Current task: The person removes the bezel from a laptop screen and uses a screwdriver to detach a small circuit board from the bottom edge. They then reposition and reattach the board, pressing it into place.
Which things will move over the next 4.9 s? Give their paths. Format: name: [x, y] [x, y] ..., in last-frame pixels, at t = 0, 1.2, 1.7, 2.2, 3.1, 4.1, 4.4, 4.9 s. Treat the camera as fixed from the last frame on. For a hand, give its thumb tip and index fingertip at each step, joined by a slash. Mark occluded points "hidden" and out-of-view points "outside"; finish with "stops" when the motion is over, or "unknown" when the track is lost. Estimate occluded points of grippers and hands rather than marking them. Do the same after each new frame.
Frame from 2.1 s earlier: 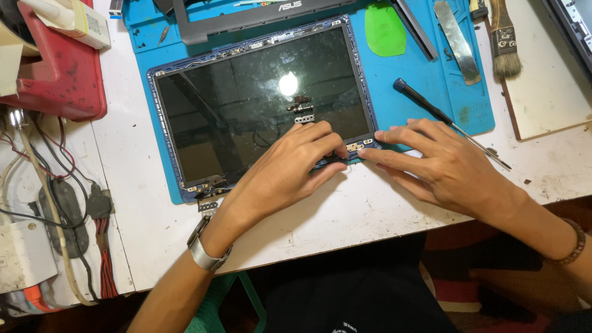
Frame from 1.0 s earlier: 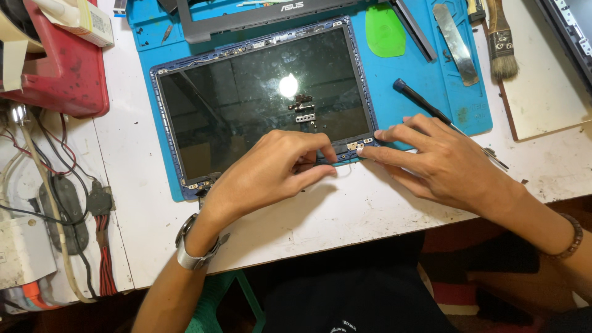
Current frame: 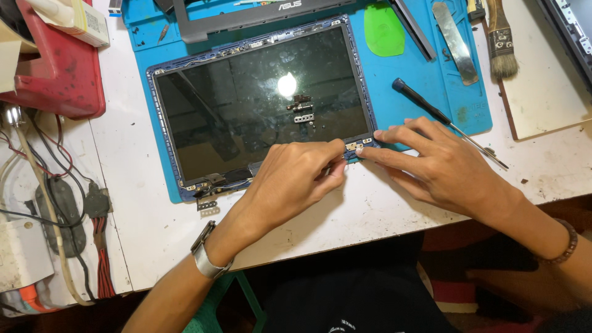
small metal laptop hinge: [302, 108] [308, 108] [356, 150] [365, 152] [367, 153] [355, 156] [355, 156] [361, 150]
left hand: [339, 166]/[326, 172] [300, 118]/[303, 105] [348, 145]/[343, 147] [359, 159]/[347, 168] [353, 158]/[355, 164] [351, 180]/[334, 171] [330, 167]/[331, 174] [344, 171]/[332, 172]
right hand: [385, 166]/[362, 149] [389, 167]/[363, 148] [384, 168]/[364, 149] [386, 171]/[373, 153] [375, 166]/[373, 150] [376, 169]/[365, 157] [375, 163]/[366, 156] [380, 160]/[373, 152]

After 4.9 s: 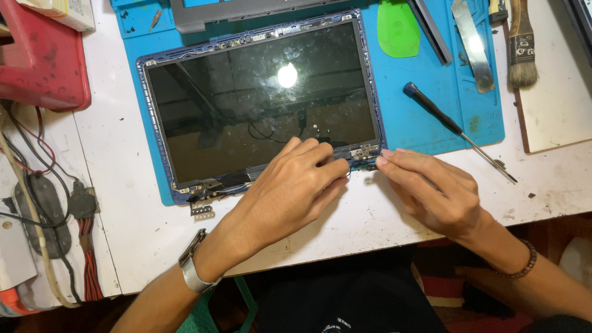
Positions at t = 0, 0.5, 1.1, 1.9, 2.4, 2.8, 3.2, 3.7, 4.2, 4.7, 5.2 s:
small metal laptop hinge: [366, 160] [360, 166] [359, 167] [378, 157] [363, 166] [361, 165] [361, 164] [368, 166] [362, 167] stops
left hand: [347, 182]/[334, 181] [343, 171]/[334, 175] [344, 168]/[337, 171] [342, 167]/[338, 169] [334, 171]/[330, 174] [335, 169]/[328, 175] [347, 166]/[340, 168] [345, 160]/[337, 166] [348, 159]/[338, 166] [347, 158]/[341, 162] [348, 163]/[344, 162]
right hand: [386, 171]/[378, 163] [379, 180]/[373, 171] [376, 179]/[370, 170] [389, 173]/[384, 166] [380, 183]/[374, 175] [377, 182]/[372, 176] [374, 178]/[371, 173] [385, 175]/[384, 169] [377, 181]/[373, 174] stops

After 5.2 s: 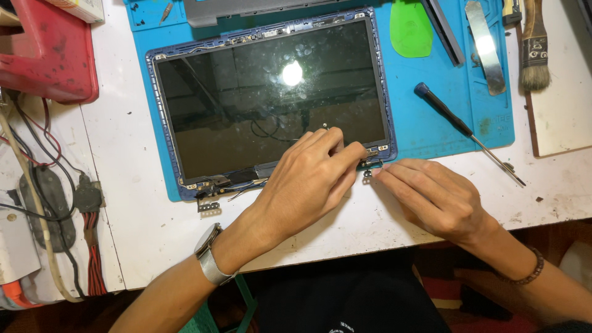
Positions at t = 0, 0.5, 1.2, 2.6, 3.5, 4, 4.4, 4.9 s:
left hand: [357, 162]/[353, 161] [358, 171]/[354, 166] [364, 165]/[354, 165] [359, 160]/[366, 155] [351, 167]/[363, 155] [355, 163]/[368, 150] [362, 174]/[364, 154] [361, 166]/[365, 153]
right hand: [389, 181]/[381, 171] [387, 183]/[381, 171] [376, 183]/[391, 153] [383, 180]/[387, 155] [381, 181]/[386, 154] [382, 180]/[389, 151] [381, 179]/[389, 149] [377, 183]/[388, 150]

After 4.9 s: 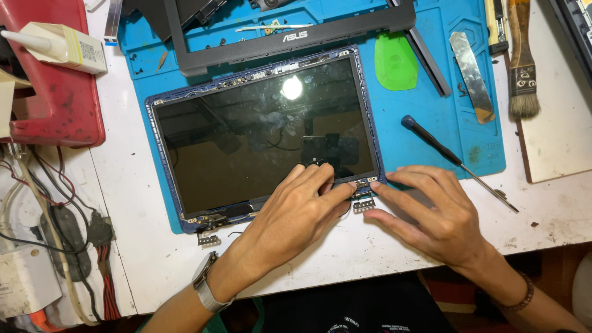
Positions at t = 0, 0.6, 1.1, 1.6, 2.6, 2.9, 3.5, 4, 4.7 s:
left hand: [349, 202]/[351, 189] [348, 200]/[348, 191] [347, 201]/[348, 192] [348, 201]/[348, 192] [344, 200]/[350, 189] [347, 219]/[339, 200] [344, 208]/[333, 209] [342, 205]/[334, 207] [341, 203]/[339, 204]
right hand: [365, 215]/[374, 185] [369, 214]/[385, 187] [363, 211]/[382, 181] [365, 218]/[380, 187] [376, 210]/[370, 200] [372, 208]/[369, 200] [374, 208]/[370, 197] [370, 209]/[371, 202] [374, 210]/[375, 204]

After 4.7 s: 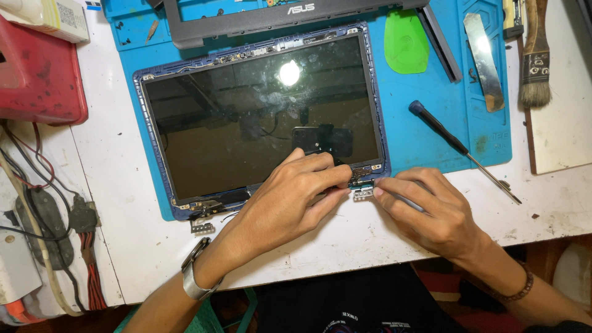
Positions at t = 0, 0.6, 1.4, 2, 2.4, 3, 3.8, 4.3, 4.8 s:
small metal laptop hinge: [362, 184] [356, 209] [367, 182] [358, 184] stops
right hand: [379, 198]/[380, 192] [372, 208]/[375, 206] [382, 197]/[387, 190] [375, 202]/[370, 192] [375, 200]/[373, 190] stops

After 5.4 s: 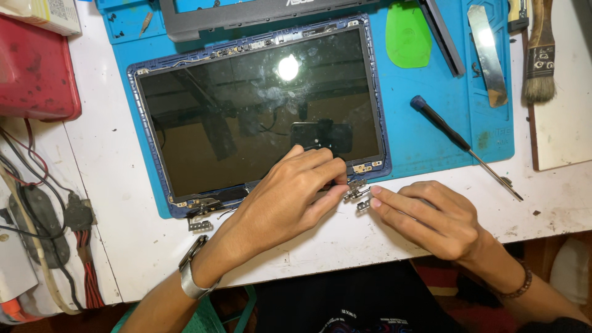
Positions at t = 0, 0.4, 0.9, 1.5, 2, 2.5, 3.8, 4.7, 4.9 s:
small metal laptop hinge: [358, 194] [358, 193] [362, 187] [361, 184] [362, 183] [363, 184] [370, 184] stops
left hand: [345, 186]/[336, 191] [349, 183]/[340, 188] [352, 185]/[342, 188] [350, 190]/[342, 192] [349, 189]/[352, 180] [358, 191]/[351, 180] [356, 193]/[355, 176] [355, 192]/[350, 181] [355, 193]/[350, 183]
right hand: [380, 209]/[377, 200] [379, 203]/[373, 194] [380, 202]/[376, 194] [380, 203]/[369, 195] [377, 202]/[372, 193] [388, 206]/[374, 193] [419, 171]/[411, 161] [416, 172]/[401, 163] [406, 176]/[388, 164]

